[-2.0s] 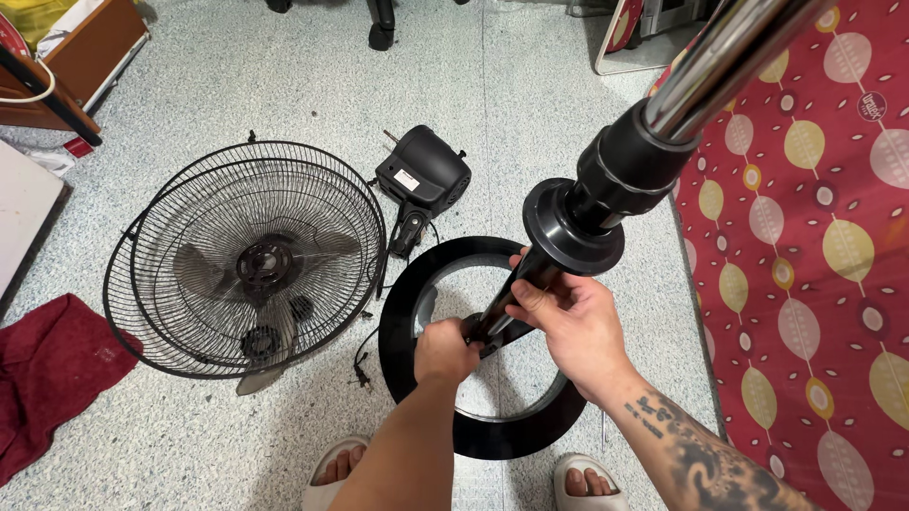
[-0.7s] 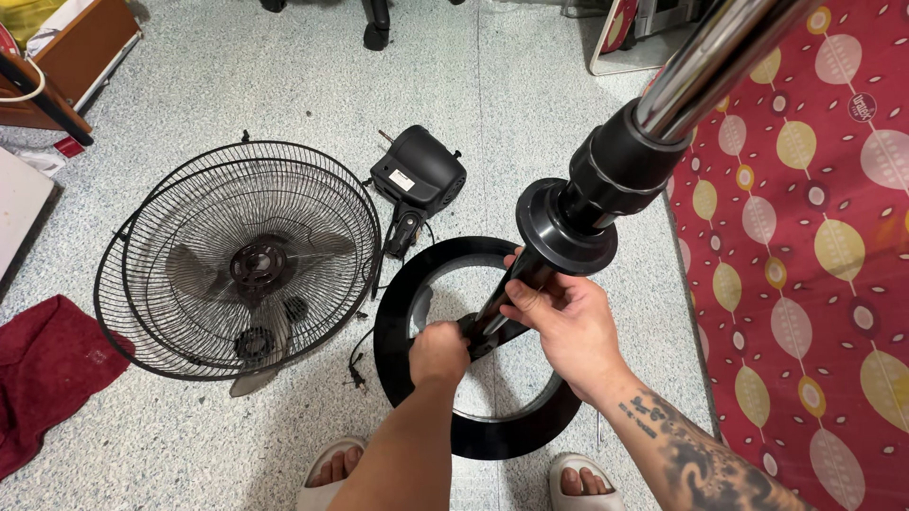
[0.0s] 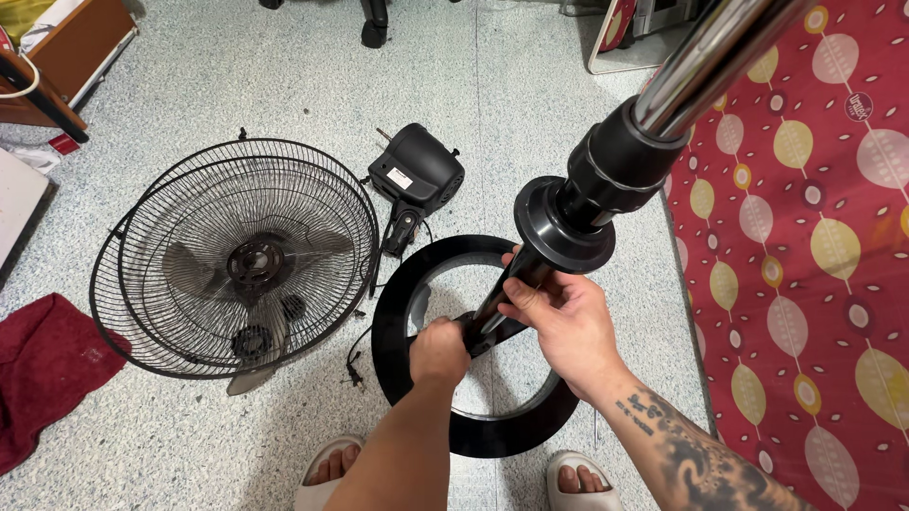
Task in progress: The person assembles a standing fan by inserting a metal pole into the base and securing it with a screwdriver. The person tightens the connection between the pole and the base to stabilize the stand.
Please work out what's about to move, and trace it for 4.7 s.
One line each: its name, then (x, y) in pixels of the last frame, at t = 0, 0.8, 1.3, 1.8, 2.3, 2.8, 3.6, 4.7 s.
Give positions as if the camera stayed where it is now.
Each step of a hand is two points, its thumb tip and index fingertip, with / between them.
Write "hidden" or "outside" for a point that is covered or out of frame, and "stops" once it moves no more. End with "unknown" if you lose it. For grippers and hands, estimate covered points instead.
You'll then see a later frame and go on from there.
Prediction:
left hand: (459, 354)/(458, 342) (468, 346)/(453, 342) (465, 346)/(456, 336) (462, 348)/(456, 335) (464, 352)/(458, 336) (466, 343)/(453, 340) (459, 354)/(453, 340) (511, 374)/(510, 371)
right hand: (512, 281)/(511, 257) (513, 282)/(511, 258) (513, 280)/(511, 256) (511, 279)/(509, 255) (512, 278)/(510, 254) (511, 280)/(510, 256) (510, 281)/(509, 256) (549, 307)/(550, 264)

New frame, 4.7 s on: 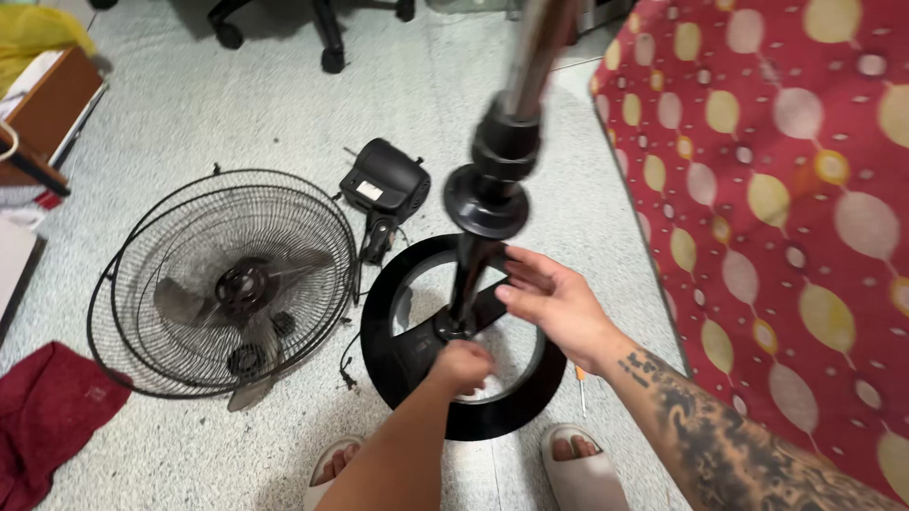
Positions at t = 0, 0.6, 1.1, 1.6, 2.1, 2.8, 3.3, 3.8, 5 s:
black and chrome fan pole: (491, 185) (491, 185) (491, 185) (491, 185) (491, 185) (491, 185) (509, 169) (490, 194) (494, 199)
small metal screw: hidden hidden hidden hidden (642, 321) (471, 293) hidden hidden hidden
left hand: (494, 362)/(494, 360) (605, 308)/(602, 299) (589, 327)/(587, 323) (591, 318)/(590, 313) (643, 323)/(642, 311) (471, 306)/(465, 295) (420, 307)/(421, 300) (435, 318)/(437, 311) (433, 318)/(437, 318)
right hand: (507, 289)/(508, 252) (657, 345)/(643, 343) (633, 365)/(628, 364) (624, 401)/(627, 394) (647, 321)/(645, 321) (529, 266)/(538, 245) (451, 226)/(458, 212) (437, 248)/(439, 241) (437, 252)/(438, 246)

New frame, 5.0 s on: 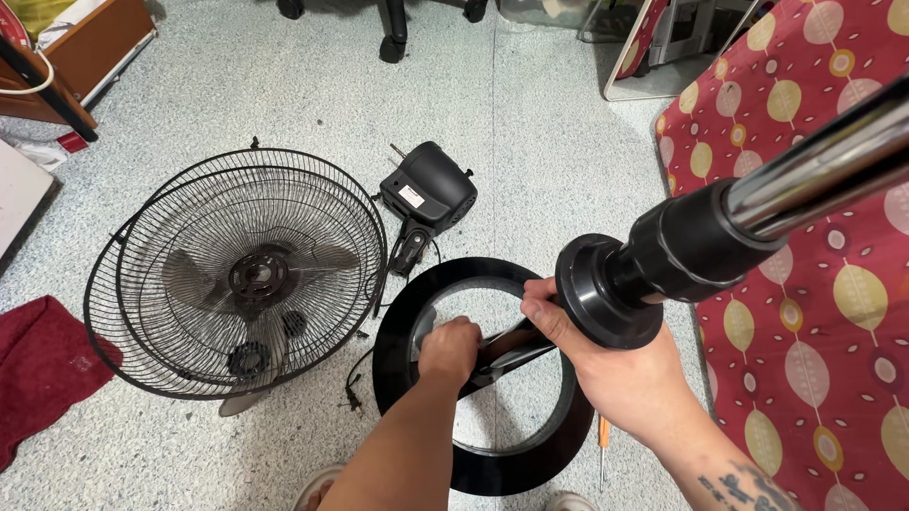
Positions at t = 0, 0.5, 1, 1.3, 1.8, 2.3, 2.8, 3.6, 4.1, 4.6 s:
black and chrome fan pole: (635, 274) (653, 268) (632, 254) (643, 254) (661, 256) (667, 262) (653, 251) stops
left hand: (469, 344)/(473, 345) (480, 350)/(475, 347) (476, 347)/(485, 334) (486, 344)/(477, 337) (482, 343)/(480, 333) (474, 349)/(487, 341) (471, 353)/(479, 346) (476, 337)/(483, 340) (483, 342)/(476, 336) (474, 343)/(491, 338)
right hand: (535, 308)/(531, 298) (538, 325)/(542, 314) (521, 341)/(528, 331) (514, 336)/(525, 330) (521, 339)/(537, 329) stops

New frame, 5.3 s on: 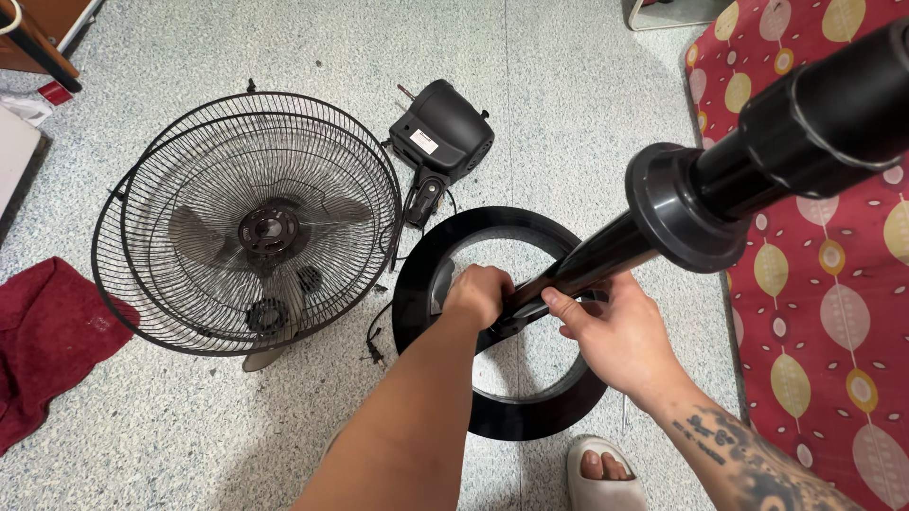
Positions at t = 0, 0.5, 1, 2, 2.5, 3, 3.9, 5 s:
black and chrome fan pole: (720, 186) (719, 185) (721, 184) (734, 182) (806, 231) stops
left hand: (492, 298)/(509, 293) (493, 295)/(506, 292) (497, 298)/(503, 288) (499, 314)/(511, 291) (520, 358)/(519, 339) (721, 389)/(711, 361) (806, 328)/(788, 311) (896, 360)/(878, 344)
right hand: (547, 294)/(573, 280) (548, 296)/(572, 279) (547, 296)/(573, 279) (548, 308)/(573, 267) (614, 345)/(628, 291) outside/(839, 337) (755, 382)/(727, 371) (647, 447)/(652, 434)

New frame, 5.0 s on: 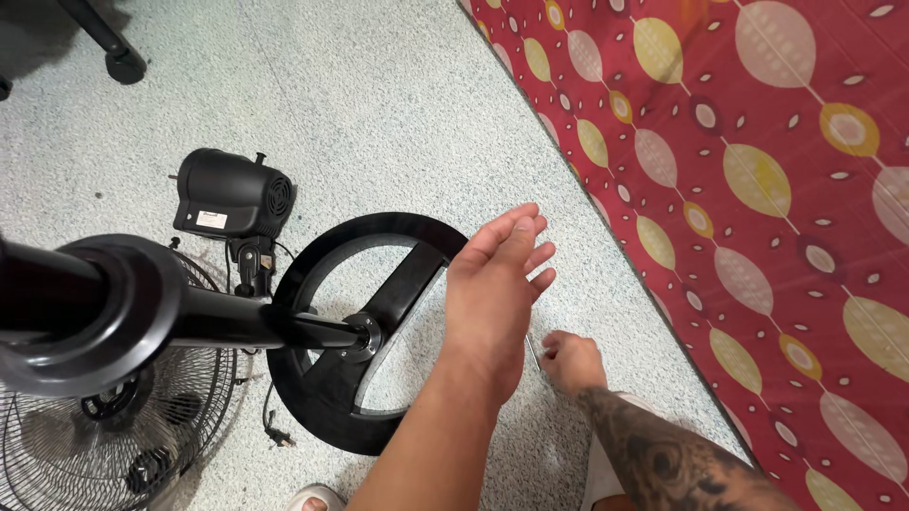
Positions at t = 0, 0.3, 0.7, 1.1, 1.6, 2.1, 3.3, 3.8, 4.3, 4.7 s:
black and chrome fan pole: (50, 298) (50, 298) (50, 298) (50, 298) (50, 298) (50, 298) (50, 298) (88, 279) (39, 328) (52, 287)
small metal screw: hidden (547, 353) (525, 275) (498, 247) (478, 247) (443, 274) (354, 321) hidden hidden hidden
left hand: (526, 226)/(537, 210) (511, 227)/(523, 213) (467, 220)/(479, 175) (473, 247)/(473, 208) (463, 263)/(470, 248) (431, 289)/(431, 287) (241, 361)/(158, 306) (216, 317)/(157, 215) (166, 356)/(141, 235) (181, 334)/(120, 199)
right hand: (543, 358)/(545, 343) (550, 355)/(556, 348) (526, 277)/(534, 275) (505, 222)/(506, 214) (498, 229)/(492, 212) (467, 265)/(455, 249) (360, 314)/(356, 312) (385, 349)/(387, 343) (377, 347)/(384, 336) (376, 338)/(377, 330)

